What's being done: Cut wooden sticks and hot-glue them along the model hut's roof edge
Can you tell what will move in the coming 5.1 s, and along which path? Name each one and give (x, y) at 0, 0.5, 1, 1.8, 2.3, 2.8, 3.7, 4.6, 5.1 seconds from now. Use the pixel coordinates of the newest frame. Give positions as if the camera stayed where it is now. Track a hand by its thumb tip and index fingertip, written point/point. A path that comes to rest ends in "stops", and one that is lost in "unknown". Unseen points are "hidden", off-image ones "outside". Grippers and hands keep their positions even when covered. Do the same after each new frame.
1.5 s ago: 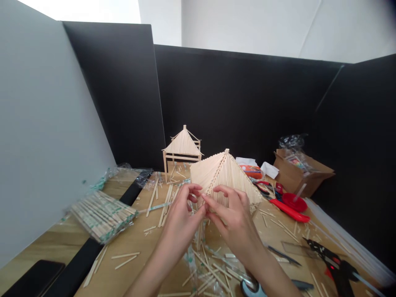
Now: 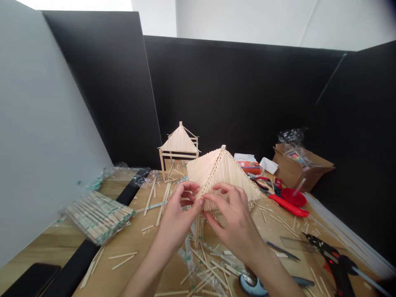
black hot glue gun: (337, 262) (337, 262) (337, 262) (337, 262) (305, 255) (267, 245) (243, 240) (243, 235) (241, 231)
right hand: (211, 210)/(204, 198) (212, 209)/(205, 199) (213, 209)/(204, 198) (279, 273)/(268, 274) unknown

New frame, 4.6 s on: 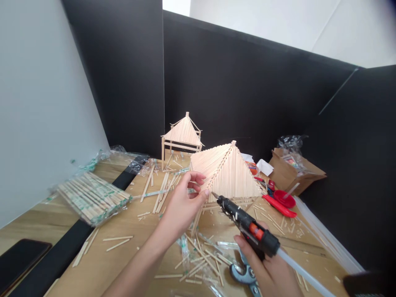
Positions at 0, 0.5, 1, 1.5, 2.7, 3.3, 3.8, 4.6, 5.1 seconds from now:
black hot glue gun: (250, 228) (248, 224) (249, 235) (249, 233) (247, 232) (247, 223) (249, 235) (316, 248) (309, 247)
right hand: (239, 236)/(239, 226) (239, 232)/(238, 224) (241, 246)/(237, 237) (240, 245)/(238, 236) (241, 243)/(236, 232) (240, 235)/(238, 223) (242, 249)/(236, 235) (303, 245)/(299, 247) (298, 243)/(300, 246)

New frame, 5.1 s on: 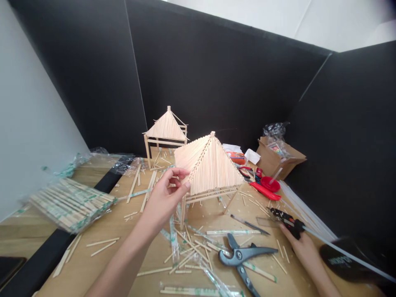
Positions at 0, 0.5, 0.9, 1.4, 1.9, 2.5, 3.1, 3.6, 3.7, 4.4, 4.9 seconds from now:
long wooden stick: hidden hidden hidden hidden hidden (207, 246) (193, 216) (191, 219) stops
left hand: (190, 181)/(188, 176) (171, 168)/(172, 172) (157, 172)/(160, 173) (148, 174)/(153, 177) (143, 182)/(146, 194) (168, 185)/(164, 166) (188, 191)/(181, 161) (189, 188)/(187, 164) stops
right hand: (281, 223)/(284, 225) (272, 251)/(274, 241) (225, 263)/(218, 257) (204, 256)/(202, 258) (217, 250)/(215, 251) (206, 249)/(206, 259) (191, 218)/(192, 238) (190, 215)/(190, 238) stops

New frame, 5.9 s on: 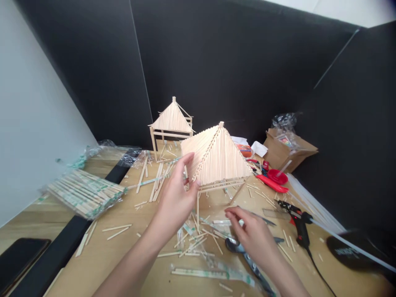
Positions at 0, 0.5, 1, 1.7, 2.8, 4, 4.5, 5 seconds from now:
black and clear pen: (261, 219) (260, 212) (262, 217) (252, 203) (229, 220) (235, 222) (211, 211) (211, 204)
long wooden stick: (198, 206) (198, 204) (196, 205) (197, 204) (196, 205) (196, 204) (196, 205) (211, 208)
left hand: (199, 179)/(195, 156) (198, 178)/(195, 154) (197, 178)/(195, 153) (198, 177)/(196, 154) (197, 177)/(196, 153) (197, 177)/(195, 153) (198, 177)/(195, 154) (195, 186)/(182, 154)
right hand: (232, 213)/(227, 215) (257, 210)/(254, 212) (269, 218)/(262, 219) (230, 186)/(216, 190) (206, 191)/(206, 197) (207, 193)/(208, 202) (213, 216)/(208, 214) (211, 229)/(211, 238)

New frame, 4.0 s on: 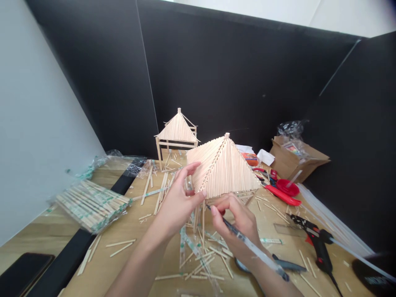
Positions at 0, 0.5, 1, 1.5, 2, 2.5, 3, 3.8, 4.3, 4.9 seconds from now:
grey-blue cutting pliers: (266, 264) (266, 264) (266, 264) (266, 264) (273, 269) (315, 273) (318, 272) (311, 270) (294, 264) (279, 262)
black and clear pen: (247, 243) (219, 228) (221, 219) stops
long wooden stick: (204, 221) (204, 221) (219, 223) (260, 255) (244, 229) (262, 252) (257, 259) (261, 265) (261, 267) (249, 275)
left hand: (204, 190)/(202, 165) (206, 191)/(202, 166) (204, 205)/(191, 171) (275, 252)/(272, 260) (255, 230)/(254, 241) (264, 250)/(265, 268) (263, 254)/(268, 280) (262, 254)/(265, 281) (280, 260)/(270, 273) (268, 254)/(259, 269)
right hand: (216, 209)/(217, 219) (221, 232)/(216, 231) (221, 249)/(221, 260) (269, 284)/(264, 276) (285, 296)/(266, 261) (289, 276)/(285, 242) (282, 270)/(287, 246) (278, 264)/(284, 245) (284, 280)/(283, 277) (276, 276)/(283, 285)

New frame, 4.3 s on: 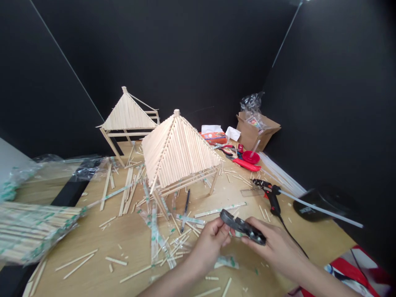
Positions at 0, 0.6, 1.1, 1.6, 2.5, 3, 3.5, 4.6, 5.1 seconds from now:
grey-blue cutting pliers: (243, 227) (236, 226) (232, 225) (233, 223) (229, 224) (236, 205) (229, 214) (240, 228) (239, 229)
long wooden stick: (228, 232) (220, 241) (216, 258) (217, 259) (218, 260) (213, 257) (208, 254) stops
left hand: (237, 223)/(233, 235) (231, 220)/(226, 233) (227, 219)/(223, 233) (227, 219)/(223, 230) (225, 221)/(222, 233) (227, 248)/(230, 237) (190, 212)/(196, 214) (218, 221)/(227, 226) (218, 224)/(230, 233)
right hand: (245, 236)/(245, 233) (241, 234)/(247, 238) (235, 235)/(245, 237) (237, 250)/(240, 227) (234, 232)/(242, 231) (240, 214)/(241, 205) (231, 224)/(234, 205) (250, 230)/(250, 210) (247, 231)/(250, 211)

